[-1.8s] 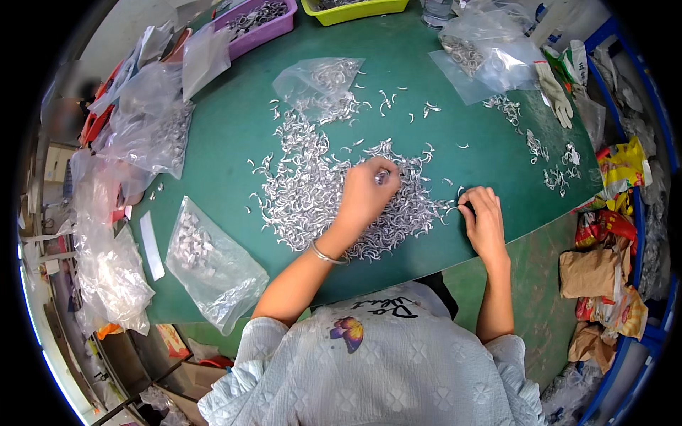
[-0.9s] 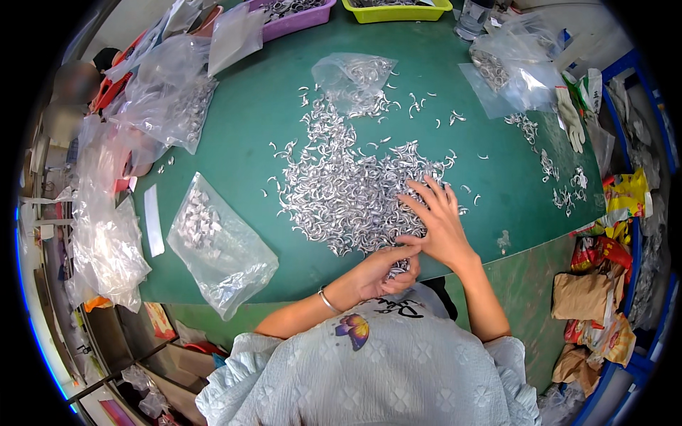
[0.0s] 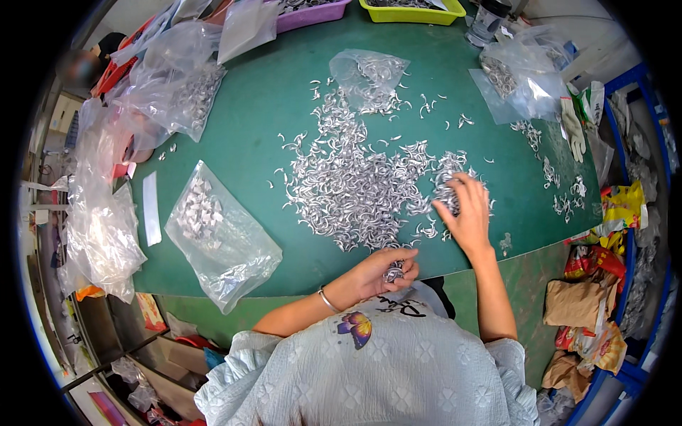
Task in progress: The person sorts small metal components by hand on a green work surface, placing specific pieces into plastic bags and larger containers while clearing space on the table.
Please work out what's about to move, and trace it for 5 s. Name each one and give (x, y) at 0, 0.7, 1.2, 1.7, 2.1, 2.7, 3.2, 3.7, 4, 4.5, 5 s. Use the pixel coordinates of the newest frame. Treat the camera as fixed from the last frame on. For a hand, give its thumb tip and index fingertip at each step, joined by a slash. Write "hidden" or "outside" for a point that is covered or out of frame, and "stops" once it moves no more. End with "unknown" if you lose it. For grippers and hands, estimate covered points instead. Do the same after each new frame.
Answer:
handful of curved metal pieces: (394, 272) (399, 268) (408, 262) (412, 267) (403, 266) (403, 267) (403, 263) (401, 268) (397, 269) (390, 268) (369, 273)
left hand: (414, 249)/(403, 269) (414, 255)/(422, 262) (413, 241)/(431, 251) (424, 244)/(437, 248) (421, 247)/(433, 253) (421, 248)/(432, 257) (417, 241)/(429, 248) (419, 244)/(430, 256) (415, 246)/(424, 262) (406, 244)/(415, 258) (384, 247)/(393, 261)
right hand: (439, 201)/(451, 185) (494, 188)/(495, 177) (458, 173)/(461, 172) (477, 210)/(501, 192) (456, 193)/(460, 182) (457, 233)/(460, 226) (469, 221)/(472, 215) (431, 211)/(448, 184) (415, 252)/(410, 230) (436, 221)/(442, 196) (373, 226)/(367, 197)

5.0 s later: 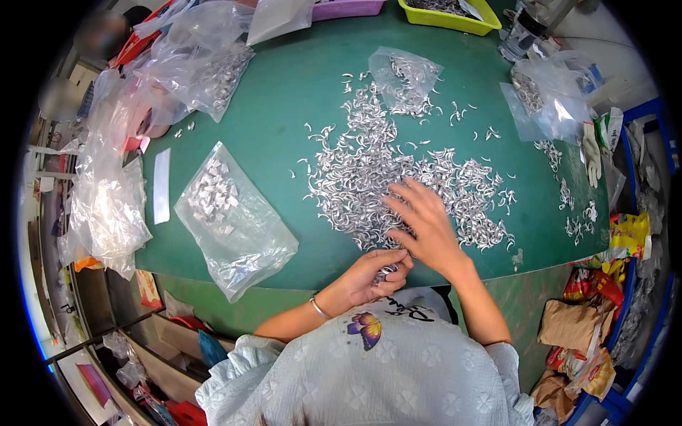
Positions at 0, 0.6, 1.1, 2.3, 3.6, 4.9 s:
handful of curved metal pieces: (385, 274) (382, 270) (386, 270) (385, 295) (384, 274) (376, 259)
left hand: (402, 250)/(410, 264) (399, 246)/(407, 262) (399, 249)/(414, 251) (407, 271)/(405, 294) (394, 244)/(411, 259) (387, 233)/(398, 247)
right hand: (394, 227)/(391, 198) (439, 218)/(434, 198) (424, 170)/(417, 157) (398, 228)/(395, 220) (413, 232)/(413, 221) (370, 154)/(376, 123)

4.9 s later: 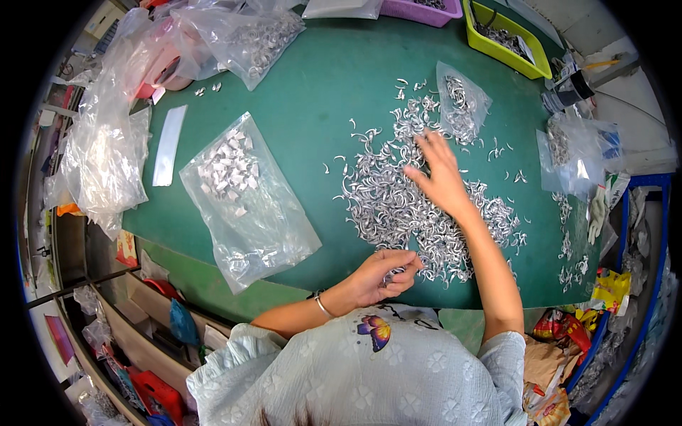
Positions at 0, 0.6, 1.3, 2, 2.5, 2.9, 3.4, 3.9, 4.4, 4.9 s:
handful of curved metal pieces: (394, 275) (405, 262) (405, 238) (401, 235) (403, 232) (405, 236) (399, 226) (407, 238) (408, 231) (401, 229)
left hand: (410, 251)/(419, 267) (422, 238)/(428, 255) (418, 213)/(427, 225) (414, 210)/(421, 222) (405, 204)/(419, 214) (411, 210)/(424, 204) (397, 195)/(411, 195) (413, 215)/(420, 208) (403, 201)/(419, 201) (392, 197)/(413, 217)
right hand: (405, 168)/(417, 138) (438, 142)/(437, 133) (410, 168)/(414, 166) (416, 172)/(417, 169) (420, 177)/(425, 169) (422, 168)/(427, 161) (416, 199)/(416, 193) (386, 164)/(384, 156) (425, 195)/(423, 185) (413, 115)/(426, 90)

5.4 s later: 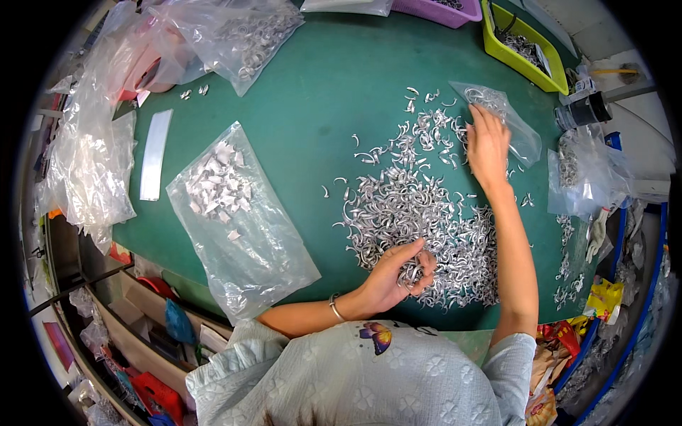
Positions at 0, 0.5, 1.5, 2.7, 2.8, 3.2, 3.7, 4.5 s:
left hand: (417, 239)/(421, 265) (415, 240)/(418, 262) (418, 241)/(427, 259) (423, 246)/(431, 264) (420, 241)/(432, 261) (427, 245)/(445, 259) (426, 251)/(445, 257) (431, 255)/(436, 274)
right hand: (468, 128)/(473, 106) (431, 207)/(430, 185) (455, 188)/(458, 184) (475, 195)/(479, 189) (480, 194)/(484, 188) (467, 220)/(467, 212) (472, 232)/(475, 228) (468, 222)/(474, 221)

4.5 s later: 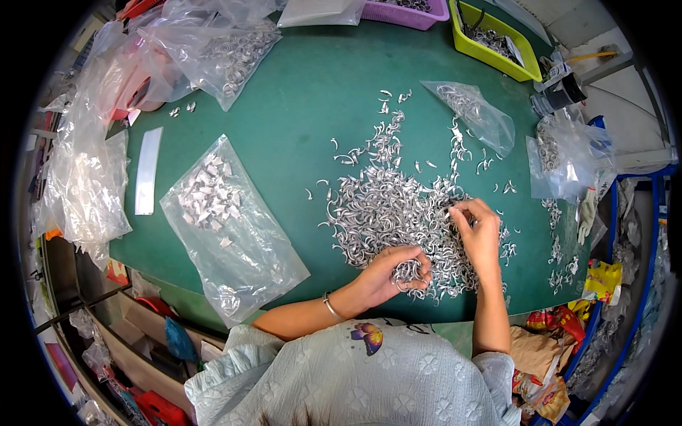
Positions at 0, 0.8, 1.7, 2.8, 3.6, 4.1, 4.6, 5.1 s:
small clear plastic bag of metal pieces: (474, 114) (474, 114) (474, 114) (474, 114) (474, 114) (469, 116) (466, 106) (477, 100)
handful of curved metal pieces: (406, 272) (410, 271) (407, 275) (414, 312) (391, 306) (433, 247) (468, 120) hidden
small white scrap: (457, 134) (457, 134) (418, 160) (302, 320) hidden hidden hidden hidden
left hand: (416, 246)/(423, 264) (418, 249)/(432, 255) (419, 260)/(427, 264) (434, 304)/(436, 310) (404, 284)/(410, 301) (442, 220)/(450, 233) (457, 96)/(464, 103) (491, 126)/(490, 106)
right hand: (451, 213)/(457, 211) (451, 216)/(456, 214) (432, 182)/(432, 161) (306, 309)/(304, 307) (451, 197)/(454, 180) (498, 129)/(500, 134) (493, 128)/(494, 130) (501, 99)/(498, 102)

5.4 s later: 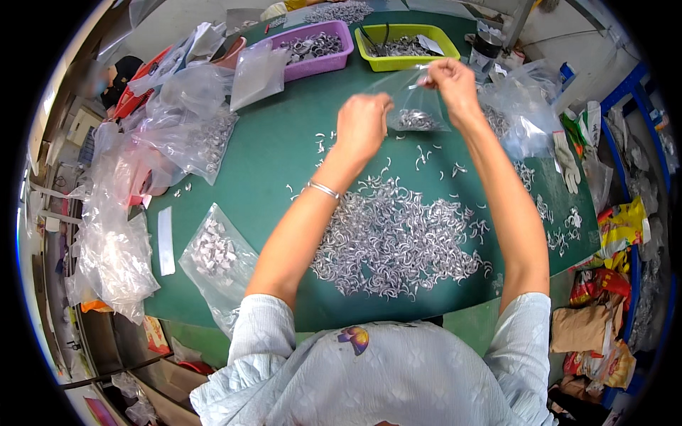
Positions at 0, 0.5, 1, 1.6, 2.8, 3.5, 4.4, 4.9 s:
small clear plastic bag of metal pieces: (411, 103) (439, 161) (418, 152) (398, 160) (399, 157) (482, 118) (475, 132) (475, 132)
left hand: (388, 108)/(387, 109) (439, 99)/(449, 101) (407, 132)/(417, 130) (386, 158)/(378, 161) (377, 138)/(380, 121) (329, 189)/(322, 171) (344, 252)/(344, 230) (375, 295)/(375, 260)
right hand: (426, 66)/(424, 67) (498, 129)/(492, 114) (443, 253)/(448, 246) (454, 201)/(452, 197) (396, 181)/(432, 121) (483, 101)/(488, 100) (389, 271)/(387, 255) (401, 299)/(410, 258)

